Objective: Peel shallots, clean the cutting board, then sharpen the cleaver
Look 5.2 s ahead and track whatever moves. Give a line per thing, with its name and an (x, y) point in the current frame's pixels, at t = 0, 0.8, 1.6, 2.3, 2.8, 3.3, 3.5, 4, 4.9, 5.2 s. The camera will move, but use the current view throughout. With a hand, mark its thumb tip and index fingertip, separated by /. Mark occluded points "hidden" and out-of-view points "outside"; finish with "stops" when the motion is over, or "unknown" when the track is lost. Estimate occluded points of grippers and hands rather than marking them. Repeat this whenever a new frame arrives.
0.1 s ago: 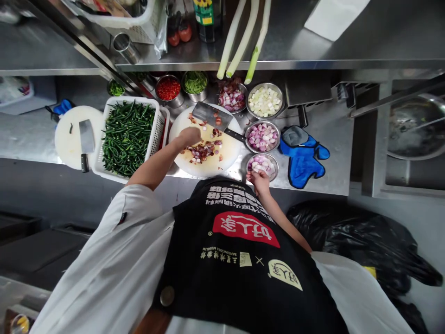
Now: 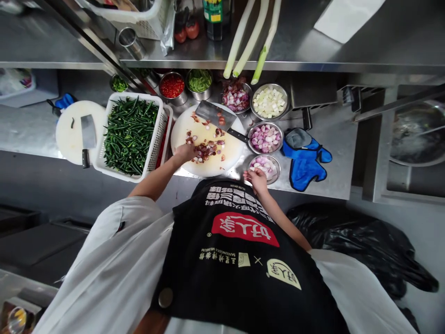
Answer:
small purple shallot: hidden (195, 149) (229, 161) (231, 160) (234, 163) hidden hidden hidden hidden hidden
small purple shallot: hidden hidden hidden hidden hidden hidden hidden (194, 134) (233, 160) (233, 161)
left hand: (198, 154)/(194, 151) (199, 149)/(195, 147) (228, 163)/(227, 160) (230, 163)/(228, 158) (233, 164)/(228, 160) (195, 140)/(191, 141) (190, 140)/(185, 143) (201, 137)/(196, 134) (231, 162)/(230, 162) (230, 162)/(230, 163)
right hand: (246, 169)/(250, 171) (231, 166)/(238, 165) (229, 160)/(238, 158) (231, 159)/(236, 157) (234, 156)/(239, 158) unknown

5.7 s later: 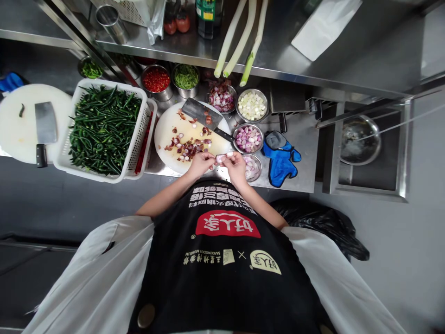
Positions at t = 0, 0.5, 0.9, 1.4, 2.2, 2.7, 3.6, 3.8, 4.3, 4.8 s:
small purple shallot: (220, 159) (219, 161) (221, 159) (221, 161) (246, 169) hidden hidden hidden hidden hidden
right hand: (220, 157)/(227, 157) (223, 155)/(228, 156) (222, 158)/(229, 156) (220, 160)/(228, 157) (243, 164)/(251, 167) (235, 167)/(240, 170) (219, 157)/(227, 156) (219, 159)/(226, 157) stops

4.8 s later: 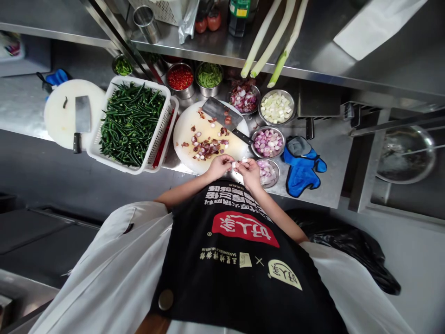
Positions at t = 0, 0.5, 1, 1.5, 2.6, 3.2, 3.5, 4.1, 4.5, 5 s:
small purple shallot: (234, 164) (237, 166) (261, 176) hidden hidden hidden hidden hidden hidden hidden
left hand: (232, 164)/(233, 163) (234, 166)/(230, 163) (230, 105)/(226, 106) unknown
right hand: (235, 163)/(243, 162) (239, 163)/(245, 165) (257, 172)/(265, 175) (249, 169)/(255, 171) (236, 163)/(244, 162) (234, 164)/(243, 162) (237, 161)/(245, 161) (236, 162)/(241, 162) (234, 161)/(238, 162) (239, 170)/(245, 169)

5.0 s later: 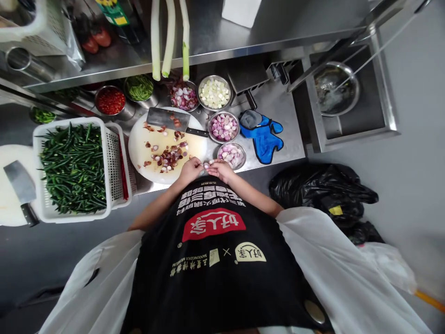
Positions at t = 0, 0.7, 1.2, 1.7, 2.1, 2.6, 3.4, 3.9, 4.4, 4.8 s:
small purple shallot: (207, 165) (234, 160) hidden hidden hidden hidden hidden hidden hidden hidden
small purple shallot: hidden hidden hidden (165, 163) (173, 160) (196, 161) (198, 161) (197, 163) (200, 160) (201, 164)
left hand: (202, 166)/(200, 166) (180, 111)/(176, 107) (165, 159)/(166, 158) (168, 168)/(167, 161) (170, 155)/(173, 159) (196, 158)/(194, 161) (199, 162)/(196, 162) (199, 162)/(196, 163) (199, 161)/(197, 161) (201, 165)/(199, 164)
right hand: (207, 166)/(212, 162) (230, 159)/(232, 159) (218, 163)/(220, 163) (208, 166)/(211, 166) (196, 164)/(200, 160) (197, 160)/(205, 156) (197, 160)/(206, 155) (197, 161)/(206, 157) (198, 159)/(206, 157) (197, 163)/(205, 159)

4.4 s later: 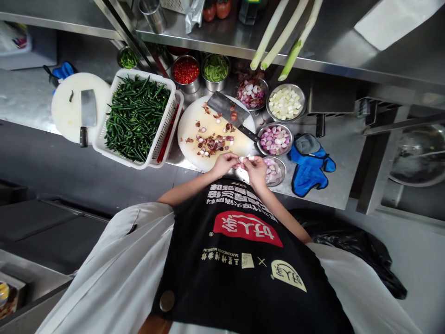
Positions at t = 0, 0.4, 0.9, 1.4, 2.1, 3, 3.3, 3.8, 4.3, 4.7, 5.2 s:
small purple shallot: (242, 160) (241, 163) (256, 167) hidden hidden hidden hidden hidden hidden hidden hidden
small purple shallot: hidden hidden hidden hidden (197, 132) (242, 162) (241, 163) (241, 162) (243, 167) (262, 168) hidden
left hand: (241, 160)/(239, 159) (239, 164)/(238, 163) (239, 154)/(235, 153) (228, 100)/(226, 99) (197, 139)/(195, 135) (240, 162)/(241, 160) (241, 164)/(240, 162) (239, 162)/(238, 160) (242, 169)/(240, 165) (247, 142)/(240, 140) (228, 130)/(225, 126)
right hand: (243, 158)/(249, 159) (239, 160)/(246, 160) (256, 161)/(260, 162) (266, 170)/(272, 176) (253, 170)/(256, 171) (243, 160)/(250, 160) (242, 161)/(250, 160) (241, 160)/(249, 160) (241, 164)/(249, 163) (254, 168)/(260, 168) (264, 170)/(268, 174)

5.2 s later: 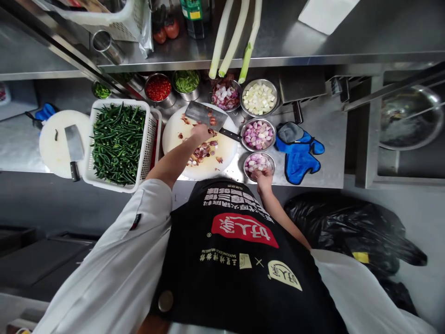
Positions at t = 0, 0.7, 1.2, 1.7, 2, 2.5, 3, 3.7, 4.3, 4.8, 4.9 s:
black-handled cleaver: (211, 118) (211, 118) (211, 118) (211, 118) (211, 118) (211, 118) (211, 118) (211, 118) (211, 118) (212, 122) (213, 128)
small purple shallot: hidden (212, 148) (225, 165) (226, 164) (226, 166) (226, 165) (229, 167) (260, 168) hidden hidden hidden
left hand: (211, 136)/(207, 133) (218, 154)/(215, 149) (228, 167)/(226, 161) (225, 165)/(224, 164) (224, 168)/(224, 165) (225, 166)/(224, 164) (230, 170)/(227, 166) (218, 108)/(217, 105) (204, 139)/(207, 141) (190, 167)/(193, 165) (200, 159)/(204, 155)
right hand: (253, 167)/(259, 170) (230, 159)/(237, 158) (226, 163)/(233, 161) (226, 163)/(234, 161) (226, 164)/(234, 162) (227, 164)/(234, 162) (226, 165)/(234, 163) (256, 166)/(259, 163) (234, 147)/(231, 138) (233, 143)/(230, 132) (237, 147)/(235, 136)

